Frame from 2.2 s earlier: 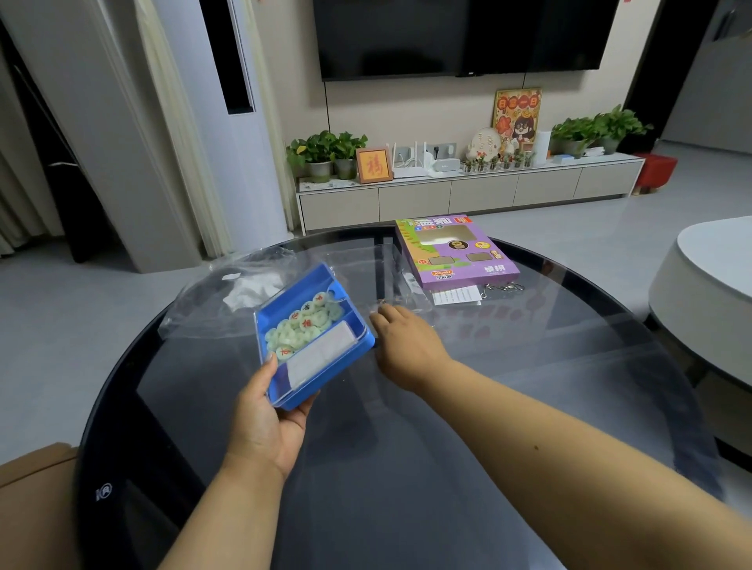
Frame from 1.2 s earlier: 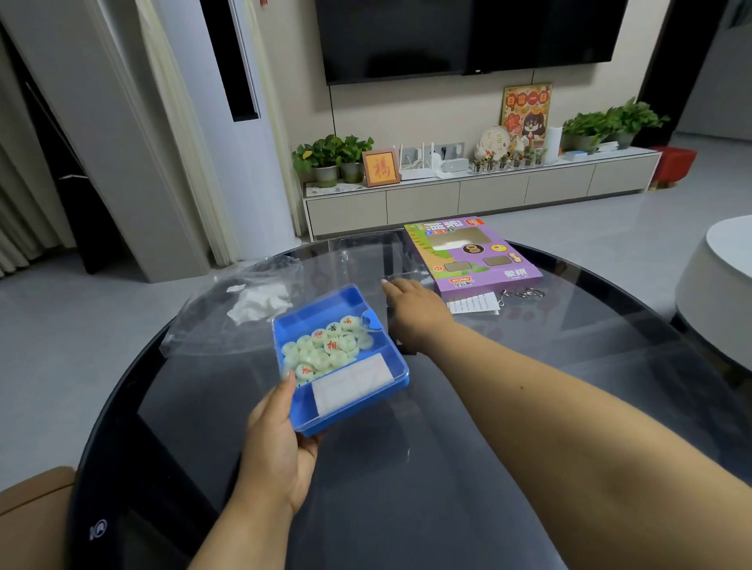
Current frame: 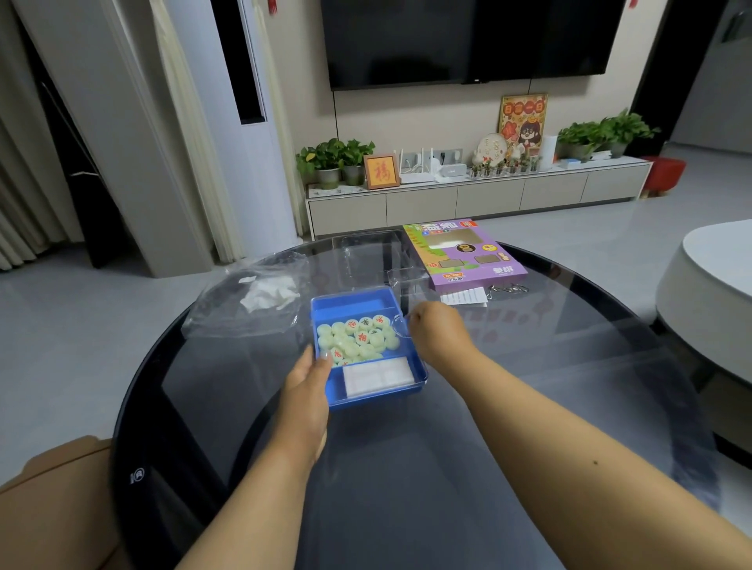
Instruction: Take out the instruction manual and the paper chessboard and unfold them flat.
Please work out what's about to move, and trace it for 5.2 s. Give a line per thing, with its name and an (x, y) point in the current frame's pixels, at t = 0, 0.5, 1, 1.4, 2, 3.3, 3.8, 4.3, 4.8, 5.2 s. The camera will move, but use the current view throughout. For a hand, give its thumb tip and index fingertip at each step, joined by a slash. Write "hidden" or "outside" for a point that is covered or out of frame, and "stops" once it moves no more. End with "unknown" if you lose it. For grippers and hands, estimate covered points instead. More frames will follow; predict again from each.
blue tray with clear hinged lid: (365, 346) (398, 366) (397, 365) (394, 370) (389, 370) (265, 290) (262, 293) (254, 313) stops
white paper chessboard with red grid: (378, 376) (401, 390) (399, 388) (395, 387) (397, 363) (397, 329) (392, 339) (395, 361) (397, 411) (373, 416)
left hand: (331, 351)/(334, 338) (402, 413)/(358, 345) (393, 419)/(359, 352) (386, 422)/(356, 358) (325, 361)/(338, 352) (218, 300)/(224, 296) (230, 302)/(232, 317) (347, 356)/(353, 330) (350, 356)/(360, 356) (333, 354)/(330, 377)
right hand: (421, 319)/(415, 328) (451, 347)/(439, 358) (448, 343)/(439, 353) (448, 348)/(436, 356) (449, 329)/(438, 362) (415, 331)/(408, 337) (408, 339)/(403, 351) (416, 347)/(419, 364) (468, 347)/(444, 380) (410, 382)/(420, 387)

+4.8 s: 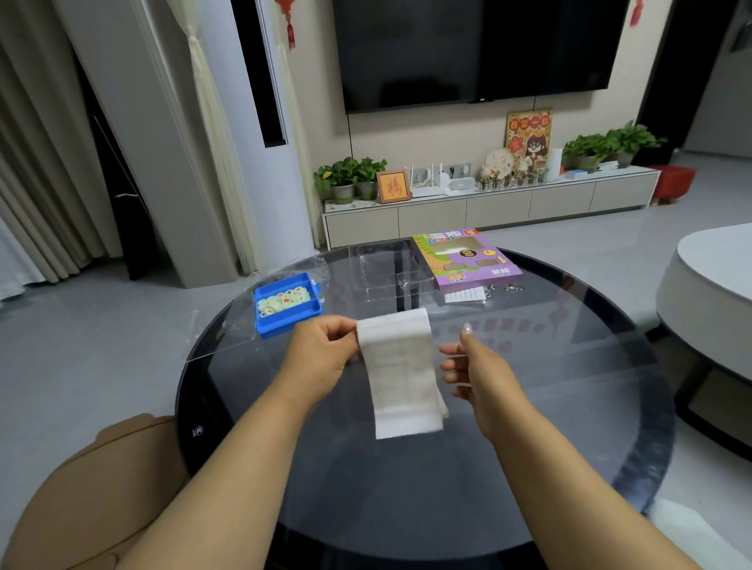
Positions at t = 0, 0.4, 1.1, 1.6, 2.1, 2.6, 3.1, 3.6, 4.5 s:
white paper chessboard with red grid: (402, 374) (384, 382) (384, 367) (401, 370) (412, 390) (410, 379) (399, 361) (395, 380) (378, 400)
left hand: (365, 331)/(373, 331) (352, 333)/(350, 349) (392, 322)/(381, 339) (380, 293)/(364, 299) (367, 292)/(375, 304) (368, 294)/(348, 320) (338, 329)/(353, 320) (355, 366)/(346, 312) (324, 393)/(321, 338)
right hand: (460, 327)/(440, 352) (412, 351)/(420, 357) (434, 293)/(428, 319) (396, 311)/(417, 335) (400, 310)/(433, 338) (424, 316)/(443, 344) (426, 319)/(441, 298) (442, 308)/(460, 300) (442, 370)/(436, 326)

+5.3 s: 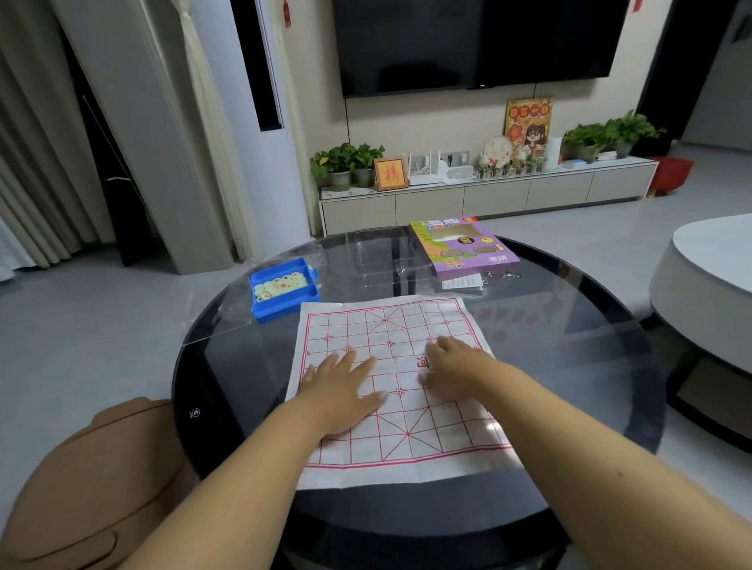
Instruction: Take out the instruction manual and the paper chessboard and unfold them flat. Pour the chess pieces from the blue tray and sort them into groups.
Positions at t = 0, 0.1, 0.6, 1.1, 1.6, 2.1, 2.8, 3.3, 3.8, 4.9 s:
blue tray with clear hinged lid: (283, 289) (283, 289) (283, 289) (283, 289) (282, 288) (266, 293) (242, 349) (212, 368) (200, 367) (197, 372)
white paper chessboard with red grid: (396, 385) (397, 387) (408, 386) (407, 370) stops
handful of pale green chess pieces: hidden hidden hidden hidden hidden hidden hidden (204, 360) (195, 365) (267, 339)
left hand: (384, 391)/(373, 353) (387, 390)/(374, 353) (395, 381)/(377, 350) (283, 309)/(286, 316) (270, 309)/(273, 314) (251, 317)/(253, 314) (223, 389)/(199, 361) (193, 405)/(163, 370) (149, 376)/(176, 362) (124, 389)/(139, 382)
right hand: (420, 373)/(429, 347) (417, 372)/(431, 342) (400, 362)/(418, 328) (337, 316)/(357, 296) (318, 330)/(330, 315) (325, 323)/(333, 317) (243, 335)/(257, 323) (188, 356)/(212, 342) (190, 362)/(201, 355) (269, 336)/(276, 335)

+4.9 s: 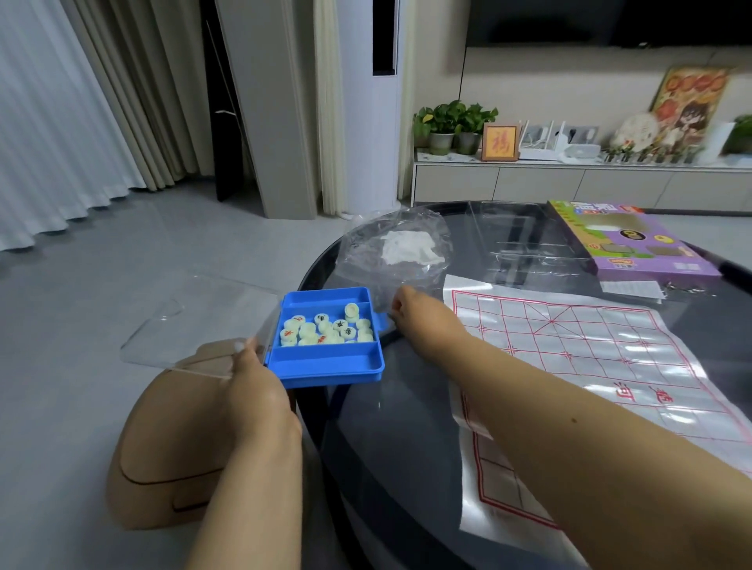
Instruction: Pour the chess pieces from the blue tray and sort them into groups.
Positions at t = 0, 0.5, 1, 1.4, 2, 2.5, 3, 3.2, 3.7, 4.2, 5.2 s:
left hand: (249, 338)/(262, 332) (248, 345)/(264, 338) (247, 348)/(261, 341) (248, 352)/(265, 345) (251, 354)/(263, 345) (241, 358)/(254, 347) (236, 360)/(248, 351) stops
right hand: (395, 307)/(400, 308) (396, 293)/(395, 305) (394, 281)/(379, 303) (405, 272)/(387, 293) (336, 315)/(345, 311) (288, 330)/(299, 316) (283, 338)/(293, 325) (281, 342)/(290, 326) (276, 339)/(293, 325) (281, 339)/(296, 325) (281, 338)/(303, 355)

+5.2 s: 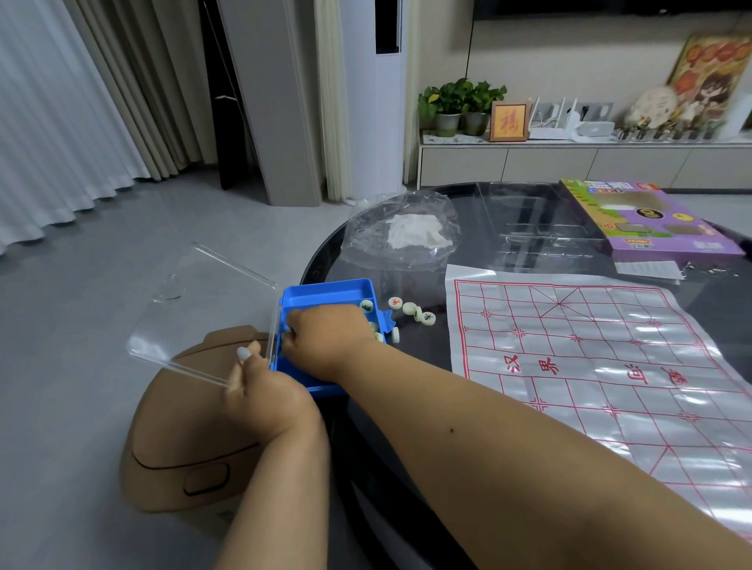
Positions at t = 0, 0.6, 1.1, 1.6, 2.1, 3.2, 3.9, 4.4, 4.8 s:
handful of pale green chess pieces: (315, 334) (342, 300) (408, 332) (407, 337) (414, 340) stops
left hand: (242, 350)/(252, 341) (239, 353)/(248, 342) (223, 353)/(238, 343) (231, 350)/(244, 342) (233, 348)/(248, 344) (245, 347)/(253, 341) (235, 353)/(246, 343) stops
right hand: (285, 325)/(308, 342) (315, 279)/(329, 302) (380, 300)/(392, 318) (377, 300)/(385, 301) (403, 267)/(395, 286) (408, 329)/(409, 306) (339, 332)/(340, 338) (351, 325)/(332, 320) (352, 331)/(334, 340)

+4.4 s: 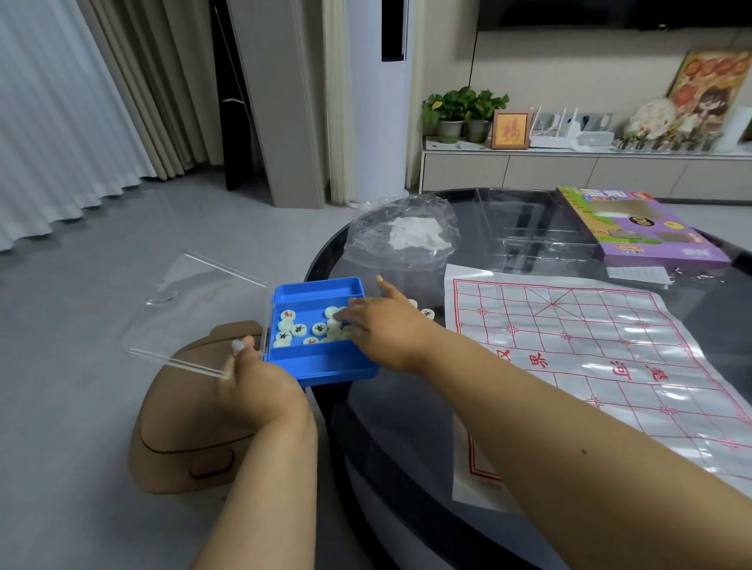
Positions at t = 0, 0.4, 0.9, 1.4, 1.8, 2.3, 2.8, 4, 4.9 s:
handful of pale green chess pieces: hidden hidden hidden (309, 333) (311, 333) (311, 326) (312, 312) (400, 289) (400, 289)
right hand: (353, 319)/(335, 314) (354, 324)/(337, 333) (286, 321)/(308, 310) (283, 326)/(292, 326) (290, 326)/(309, 339) (296, 333)/(311, 330) (307, 314)/(300, 304) (401, 238)/(385, 257) (329, 312)/(327, 315)

